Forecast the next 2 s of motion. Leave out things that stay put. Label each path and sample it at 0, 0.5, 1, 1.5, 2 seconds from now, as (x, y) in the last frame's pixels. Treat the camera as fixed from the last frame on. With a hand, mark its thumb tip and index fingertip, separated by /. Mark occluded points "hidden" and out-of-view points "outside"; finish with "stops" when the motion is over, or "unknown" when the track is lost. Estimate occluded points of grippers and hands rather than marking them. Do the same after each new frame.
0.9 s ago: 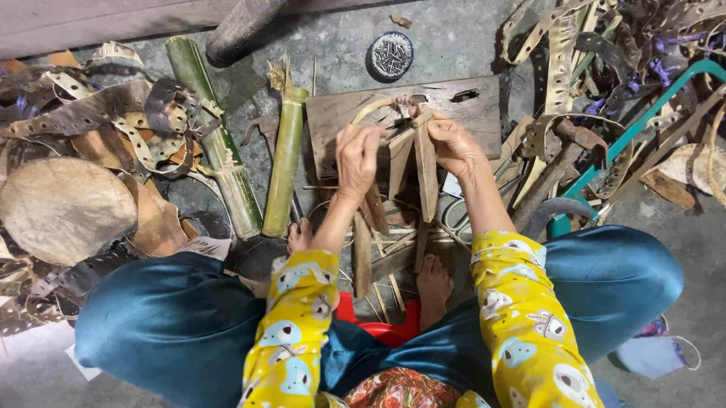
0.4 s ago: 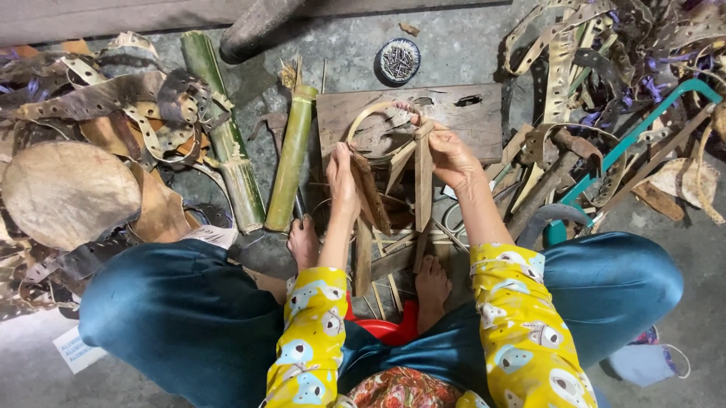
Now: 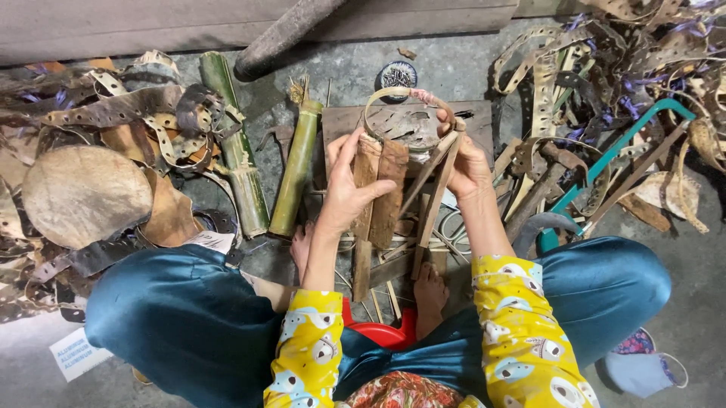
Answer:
bamboo hoop with wooden slats: (404, 161) (412, 170) (397, 178) (394, 169) (390, 172)
left hand: (397, 187)/(360, 129) (398, 182)/(359, 133) (384, 161)/(350, 134) (372, 152)/(345, 124) (309, 225)/(303, 230)
right hand: (458, 129)/(439, 110) (457, 146)/(445, 130) (435, 148)/(428, 141) (431, 139)/(426, 132) (429, 137)/(424, 132)

